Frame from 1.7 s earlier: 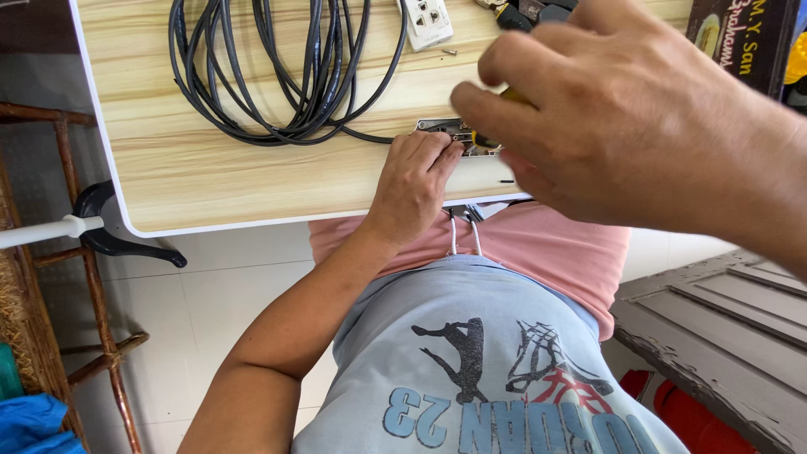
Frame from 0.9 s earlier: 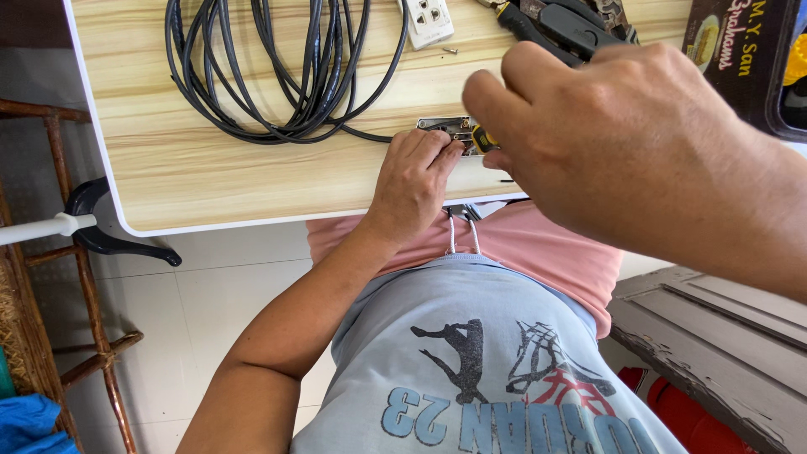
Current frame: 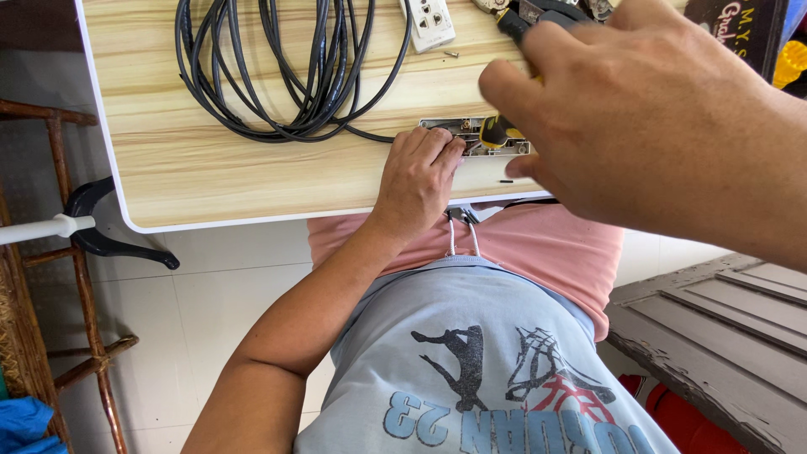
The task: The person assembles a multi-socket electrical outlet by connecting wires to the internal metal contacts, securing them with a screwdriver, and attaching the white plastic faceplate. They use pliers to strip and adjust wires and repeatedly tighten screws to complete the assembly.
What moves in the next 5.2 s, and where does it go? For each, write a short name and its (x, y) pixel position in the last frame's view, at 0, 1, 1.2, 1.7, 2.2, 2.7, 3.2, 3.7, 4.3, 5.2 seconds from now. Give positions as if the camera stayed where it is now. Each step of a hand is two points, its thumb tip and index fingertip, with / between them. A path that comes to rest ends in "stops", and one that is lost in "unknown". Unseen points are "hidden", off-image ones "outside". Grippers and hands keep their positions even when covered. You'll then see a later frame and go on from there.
yellow and black screwdriver: (498, 130) (515, 125) (514, 124) (503, 133) (500, 133) (647, 125) (637, 161) (634, 167) (637, 153) (632, 26)
left hand: (458, 161)/(461, 141) (462, 162)/(458, 142) (459, 164)/(455, 149) (452, 160)/(454, 151) (455, 162)/(455, 155) (451, 163)/(467, 145) (449, 159)/(462, 130) (453, 171)/(468, 149) (442, 151)/(436, 130) (453, 153)/(464, 145)
right hand: (515, 169)/(535, 98) (556, 142)/(558, 90) (566, 137)/(553, 83) (539, 147)/(551, 105) (537, 151)/(539, 112) (672, 145)/(695, 89) (662, 187)/(695, 147) (655, 185)/(688, 155) (662, 176)/(695, 150) (562, 95)/(554, 79)

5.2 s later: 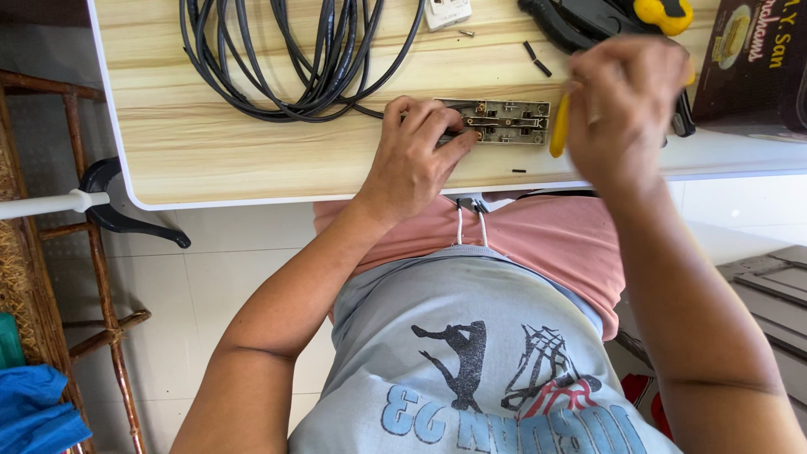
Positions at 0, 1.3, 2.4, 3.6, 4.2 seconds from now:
yellow and black utility knife: (599, 18) (588, 17) (572, 136) (585, 112) (609, 97)
left hand: (461, 147)/(473, 139) (462, 154)/(458, 103) (464, 147)/(465, 133) (457, 149)/(475, 138) (461, 145)/(460, 134)
right hand: (580, 88)/(571, 71) (608, 19)/(620, 15) (612, 154)/(583, 149) (647, 116)/(611, 104) (620, 106)/(658, 91)

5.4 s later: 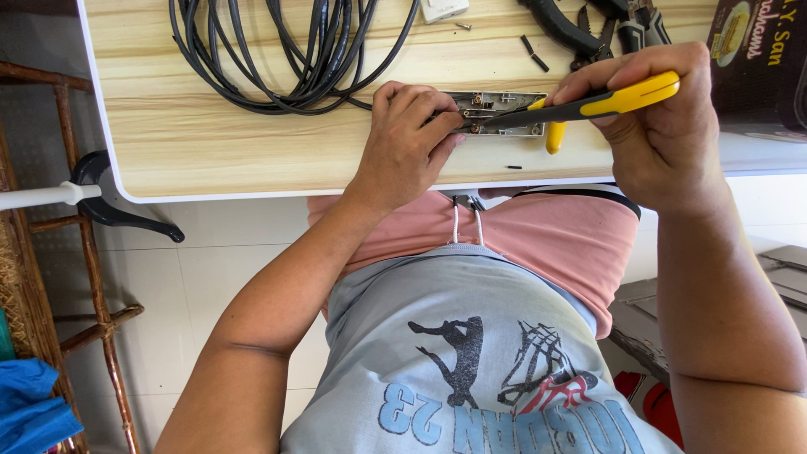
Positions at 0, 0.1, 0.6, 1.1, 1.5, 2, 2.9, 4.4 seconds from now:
yellow and black utility knife: (583, 107) (587, 105) (582, 100) (608, 97) (597, 117) (586, 145) (588, 146) (584, 123)
right hand: (593, 103)/(627, 76) (594, 102)/(629, 76) (593, 98)/(629, 72) (628, 100)/(667, 85) (617, 116)/(650, 104) (605, 138)/(635, 129) (615, 140)/(640, 132) (605, 116)/(632, 102)

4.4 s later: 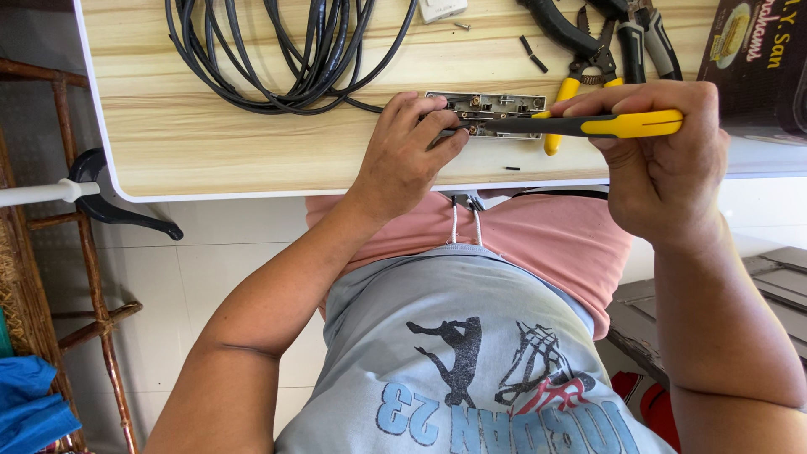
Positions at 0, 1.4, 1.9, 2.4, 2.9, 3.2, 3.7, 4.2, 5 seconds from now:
yellow and black utility knife: (583, 126) (625, 59) (630, 64) (713, 63) (706, 15) (697, 7) stops
white socket faceplate: (443, 8) (443, 8) (443, 8) (443, 8) (443, 8) (443, 8) (443, 8) (443, 8) outside
socket base with metal contacts: (485, 113) (483, 111) (486, 116) (501, 113) (505, 116) (502, 119) (502, 119) (499, 114) (468, 116)
left hand: (447, 144)/(464, 136) (425, 131)/(416, 112) (454, 117)/(472, 97) (472, 129)/(471, 107) (468, 123)/(473, 105) (472, 139)/(475, 122) (472, 150)/(488, 136) (471, 133)/(463, 127) (416, 108)/(413, 108)
right hand: (604, 118)/(632, 105) (627, 106)/(637, 119) (645, 108)/(646, 115) (683, 111)/(711, 118) (673, 86)/(696, 43) (616, 107)/(629, 71) (514, 144)/(526, 120) (521, 138)/(535, 115) (423, 10)/outside

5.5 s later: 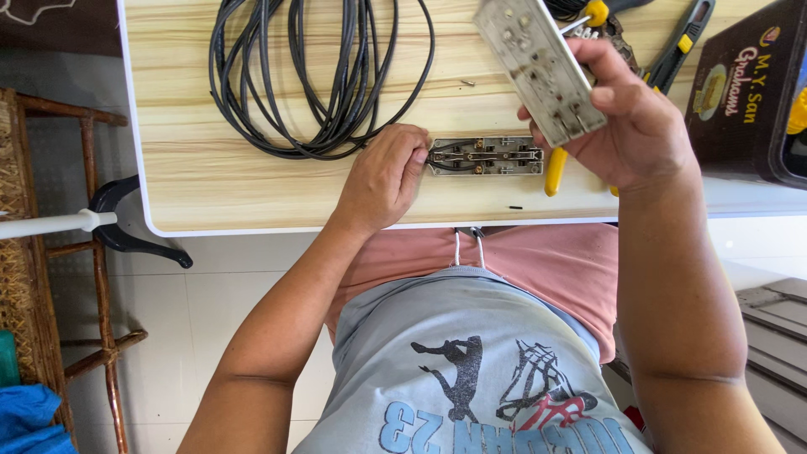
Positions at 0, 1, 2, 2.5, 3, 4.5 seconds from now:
white socket faceplate: (540, 66) (487, 153) (487, 150) (490, 154) (506, 111) (404, 151)
left hand: (426, 149)/(420, 149) (443, 184)/(431, 105) (447, 183)/(436, 124) (447, 180)/(440, 129) (456, 157)/(442, 89) (381, 151)/(401, 137)
right hand: (594, 95)/(563, 59) (524, 179)/(502, 141) (523, 175)/(499, 140) (522, 185)/(506, 143) (545, 146)/(536, 112) (548, 142)/(563, 122)

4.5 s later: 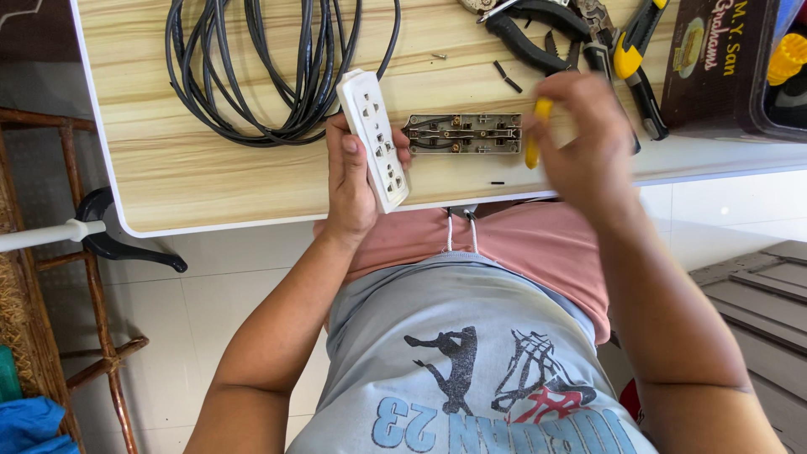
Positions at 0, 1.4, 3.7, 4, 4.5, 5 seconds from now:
yellow and black screwdriver: (503, 8) hidden hidden hidden (511, 164) (521, 179)
white socket faceplate: (375, 139) (389, 135) (392, 131) (382, 127) (392, 128) (401, 127)
socket base with metal contacts: (464, 134) (462, 131) (467, 116) stops
left hand: (350, 141)/(372, 124) (363, 134)/(399, 126) (356, 130)/(388, 122) (347, 127)/(379, 113) (366, 134)/(387, 120) (387, 152)/(394, 125)
right hand: (525, 119)/(538, 97) (487, 120)/(500, 114) unknown

